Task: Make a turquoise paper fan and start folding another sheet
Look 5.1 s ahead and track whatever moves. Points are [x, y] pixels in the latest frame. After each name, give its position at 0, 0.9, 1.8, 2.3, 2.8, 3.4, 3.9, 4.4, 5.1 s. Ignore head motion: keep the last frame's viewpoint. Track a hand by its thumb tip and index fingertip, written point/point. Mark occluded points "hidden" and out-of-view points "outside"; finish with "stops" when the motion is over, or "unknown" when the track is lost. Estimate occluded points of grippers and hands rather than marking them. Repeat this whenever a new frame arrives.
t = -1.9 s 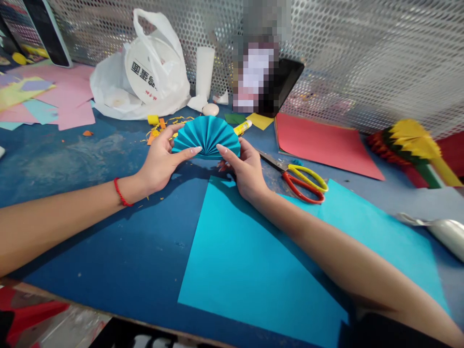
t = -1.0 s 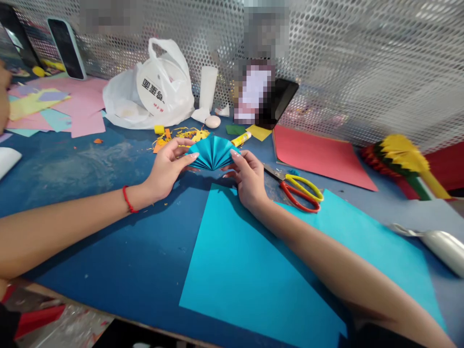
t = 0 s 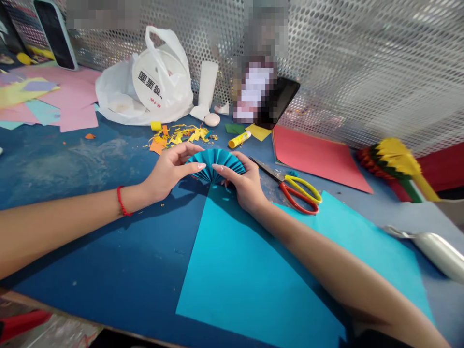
turquoise pleated paper fan: [215, 162] [212, 164] [205, 139] [201, 143] [214, 168] [212, 158] [218, 201] [214, 217] [211, 150]
left hand: [207, 166]/[203, 152] [198, 164]/[187, 153] [206, 151]/[191, 147] [210, 158]/[183, 155] unknown
right hand: [211, 165]/[220, 165] [215, 161]/[226, 162] [224, 152]/[228, 156] [222, 155]/[226, 157] [216, 158]/[223, 173] [212, 165]/[221, 171] [230, 154]/[221, 165] [220, 165]/[218, 179] unknown

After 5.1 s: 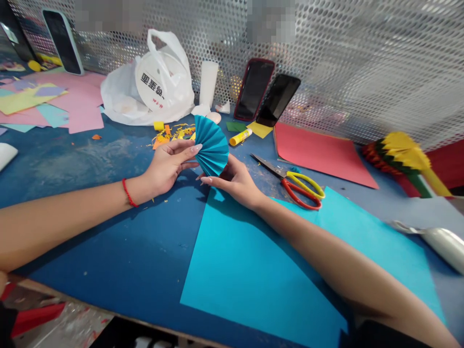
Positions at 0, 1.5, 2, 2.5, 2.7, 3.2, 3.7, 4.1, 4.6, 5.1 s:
turquoise pleated paper fan: [212, 146] [201, 186] [213, 172] [212, 178] [214, 185] [290, 139] [275, 141] stops

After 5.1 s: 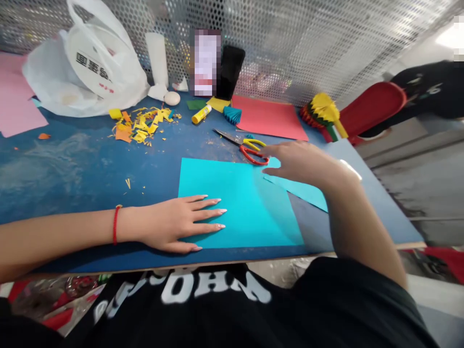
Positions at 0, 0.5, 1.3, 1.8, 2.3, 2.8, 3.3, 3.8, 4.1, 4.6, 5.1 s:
smaller turquoise paper sheet: [303, 189] [292, 167] [283, 161] [343, 85] [179, 179] [195, 170] [197, 166] [205, 170] stops
left hand: [199, 249]/[223, 228] [203, 248]/[228, 221] [204, 251]/[230, 220] [205, 249]/[230, 222] [209, 227]/[222, 218] [203, 210]/[205, 205] [199, 202]/[196, 205] [195, 206]/[194, 209] [191, 201]/[185, 205] [187, 196]/[178, 202] [186, 194]/[172, 204]
right hand: [264, 170]/[261, 158] [283, 187]/[283, 175] [277, 174]/[283, 173] [345, 130]/[345, 119] [231, 200]/[218, 195] [236, 215]/[219, 214] [223, 203]/[217, 204] [225, 204]/[221, 206] [220, 200]/[224, 206] [218, 198]/[226, 203] [228, 202]/[232, 208]

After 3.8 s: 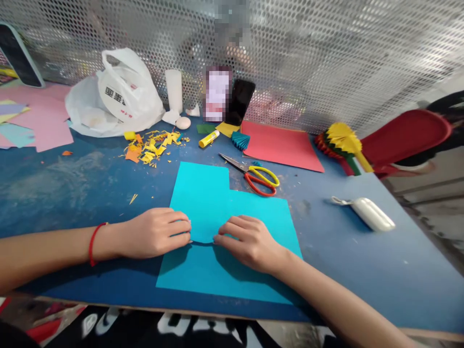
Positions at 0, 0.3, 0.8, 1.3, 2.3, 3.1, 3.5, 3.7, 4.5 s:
smaller turquoise paper sheet: [201, 200] [201, 197] [203, 194] [205, 195] [206, 196] [207, 200] stops
left hand: [186, 238]/[186, 239] [184, 229]/[179, 233] [182, 223]/[172, 228] [181, 221]/[166, 229] [191, 285]/[208, 234] [192, 300]/[212, 242] [190, 296]/[209, 238] [190, 293]/[208, 235] [178, 288]/[203, 234]
right hand: [219, 240]/[216, 239] [215, 234]/[220, 238] [214, 229]/[223, 235] [225, 234]/[230, 242] [213, 243]/[223, 239] [215, 239]/[222, 247] [224, 237]/[229, 248] [233, 241]/[234, 253] [219, 286]/[199, 235]

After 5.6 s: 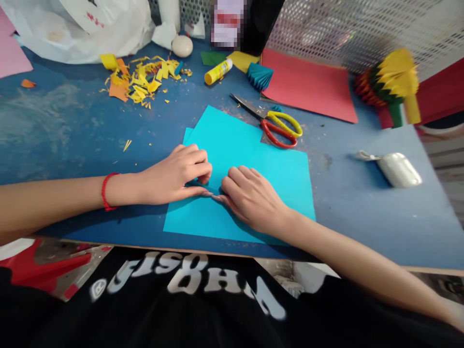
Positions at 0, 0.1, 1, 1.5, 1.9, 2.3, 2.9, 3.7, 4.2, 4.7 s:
smaller turquoise paper sheet: [225, 150] [225, 150] [217, 152] [218, 150] [215, 137] [192, 146] [201, 140] [169, 128] [176, 120] [207, 144]
left hand: [210, 192]/[201, 183] [212, 192]/[200, 185] [181, 166]/[197, 140] [191, 275]/[230, 254] [204, 280]/[246, 273] [193, 219]/[214, 177] [165, 195]/[175, 175] [132, 85]/[170, 108] [193, 162]/[201, 129] [210, 191]/[226, 172]
right hand: [213, 196]/[225, 194] [216, 196]/[227, 197] [218, 238]/[195, 196] [191, 221]/[164, 191] [160, 201]/[128, 185] [196, 184]/[174, 145] [222, 177]/[210, 170] [183, 232]/[166, 223] [203, 175]/[192, 171] [248, 187]/[234, 185]

